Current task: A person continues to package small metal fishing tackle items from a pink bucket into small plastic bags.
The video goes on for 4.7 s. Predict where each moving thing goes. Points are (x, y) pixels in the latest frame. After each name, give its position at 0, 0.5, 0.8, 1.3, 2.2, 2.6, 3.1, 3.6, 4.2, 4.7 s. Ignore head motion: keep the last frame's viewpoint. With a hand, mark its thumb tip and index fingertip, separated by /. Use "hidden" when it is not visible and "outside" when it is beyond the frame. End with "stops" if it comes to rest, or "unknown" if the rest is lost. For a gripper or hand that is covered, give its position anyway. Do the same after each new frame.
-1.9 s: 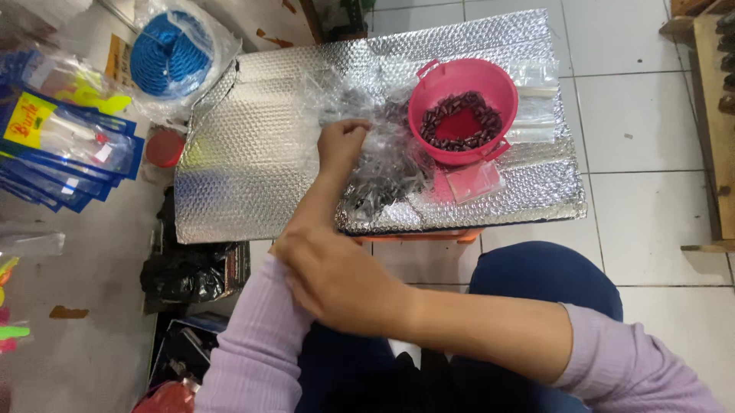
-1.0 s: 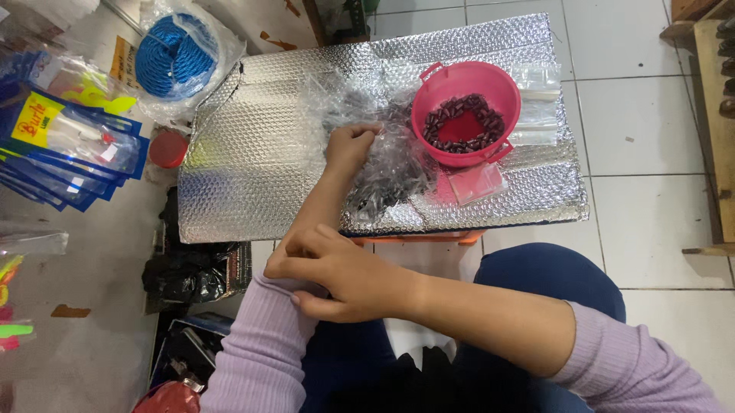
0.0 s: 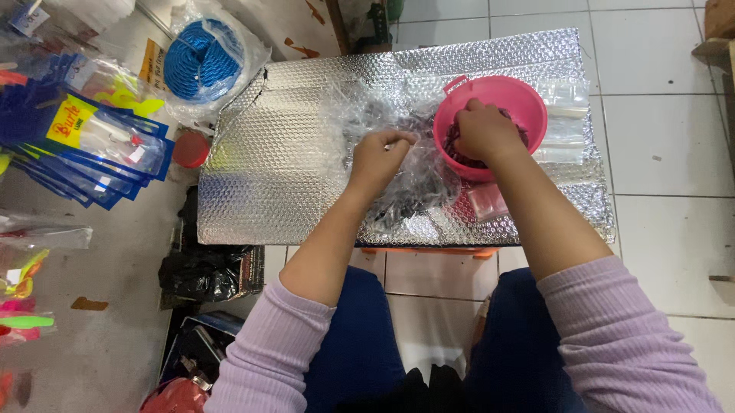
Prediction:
left hand: (406, 144)/(417, 139) (409, 147)/(418, 134) (408, 146)/(413, 132) (408, 148)/(417, 134) (416, 142)/(421, 123) (415, 141)/(422, 123) (409, 142)/(420, 124) (416, 143)/(421, 122) (417, 147)/(418, 122) (421, 148)/(422, 124)
right hand: (460, 147)/(463, 128) (472, 138)/(470, 138) (473, 137)/(471, 139) (463, 129)/(460, 123) (475, 127)/(471, 126) (484, 149)/(476, 124) (468, 127)/(469, 124) (431, 114)/(422, 108) (469, 158)/(470, 141) (469, 154)/(469, 144)

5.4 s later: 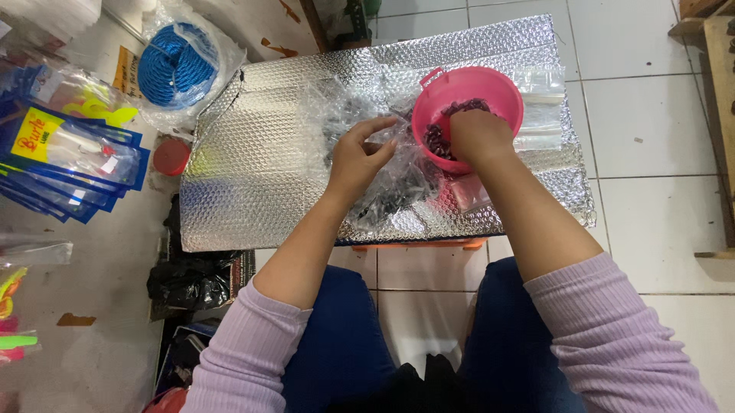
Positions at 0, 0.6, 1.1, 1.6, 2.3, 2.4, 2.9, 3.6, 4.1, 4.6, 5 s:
right hand: (464, 141)/(461, 147) (459, 134)/(458, 134) (402, 114)/(397, 102) (454, 152)/(455, 145) (464, 139)/(461, 145) (463, 137)/(459, 138) (392, 118)/(393, 110) (461, 145)/(456, 142) (463, 141)/(459, 141) (465, 137)/(460, 139) (441, 99)/(437, 100)

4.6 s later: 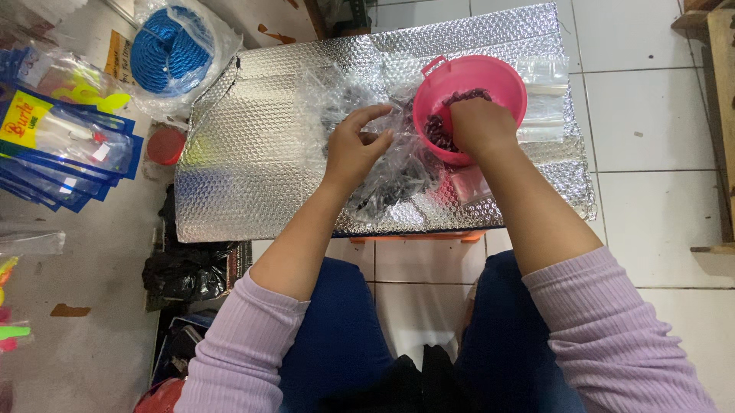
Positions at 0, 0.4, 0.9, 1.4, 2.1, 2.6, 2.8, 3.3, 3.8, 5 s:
right hand: (466, 127)/(461, 130) (442, 87)/(438, 89) (433, 80)/(428, 78) (446, 140)/(440, 120) (446, 141)/(441, 133) (449, 139)/(442, 140) (444, 144)/(439, 140) (450, 139)/(441, 140) (447, 102)/(445, 104) (445, 142)/(447, 119)

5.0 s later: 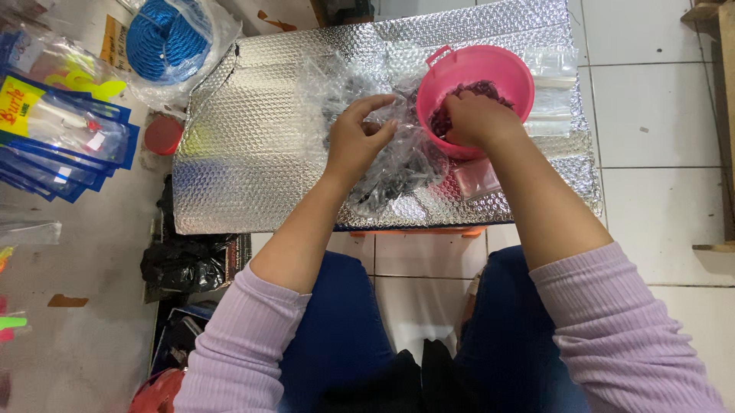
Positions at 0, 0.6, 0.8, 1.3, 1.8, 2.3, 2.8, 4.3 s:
right hand: (449, 135)/(452, 112) (454, 130)/(447, 123) (456, 133)/(449, 125) (461, 132)/(465, 131) (464, 121)/(470, 127) (458, 103)/(454, 102) (405, 80)/(403, 71) (431, 67)/(428, 58)

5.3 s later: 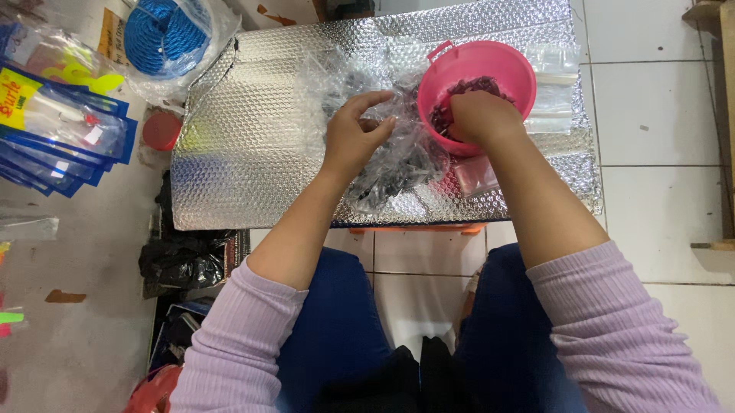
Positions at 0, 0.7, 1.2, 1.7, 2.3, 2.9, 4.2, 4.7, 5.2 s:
left hand: (395, 123)/(392, 94) (396, 118)/(395, 97) (396, 119)/(395, 96) (397, 121)/(393, 93) (396, 122)/(392, 94) (397, 120)/(396, 97) (396, 122)/(392, 95) (396, 119)/(396, 97) (398, 109)/(400, 70)
right hand: (457, 130)/(461, 128) (445, 82)/(444, 82) (436, 74)/(434, 70) (450, 133)/(452, 118) (458, 130)/(455, 126) (411, 72)/(420, 70) (450, 129)/(448, 128) (394, 92)/(398, 83) (399, 97)/(402, 98)

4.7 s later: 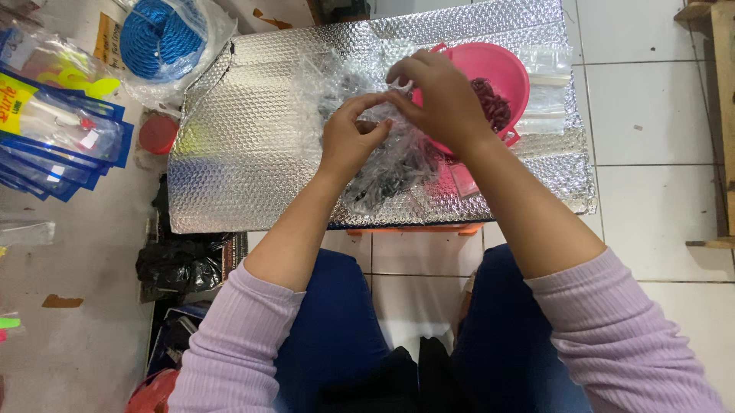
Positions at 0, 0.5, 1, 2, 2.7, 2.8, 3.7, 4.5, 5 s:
small clear plastic bag: (385, 112) (395, 101) (418, 88) (412, 164) stops
small clear plastic bag: hidden hidden hidden hidden hidden (544, 88) (557, 76) (538, 87) (538, 78)
left hand: (390, 120)/(390, 98) (392, 110)/(393, 72) (432, 181)/(429, 124) (408, 137)/(408, 121) (398, 128)/(396, 128) (396, 121)/(394, 120) (393, 123)/(400, 121) (393, 122)/(402, 121) (389, 114)/(399, 113)
right hand: (388, 93)/(392, 85) (394, 98)/(397, 100) (420, 69)/(407, 68) (428, 159)/(410, 152) (589, 50)/(585, 40) (555, 71)/(577, 78) (577, 77)/(586, 70) (551, 89)/(555, 84) (533, 92)/(542, 82)

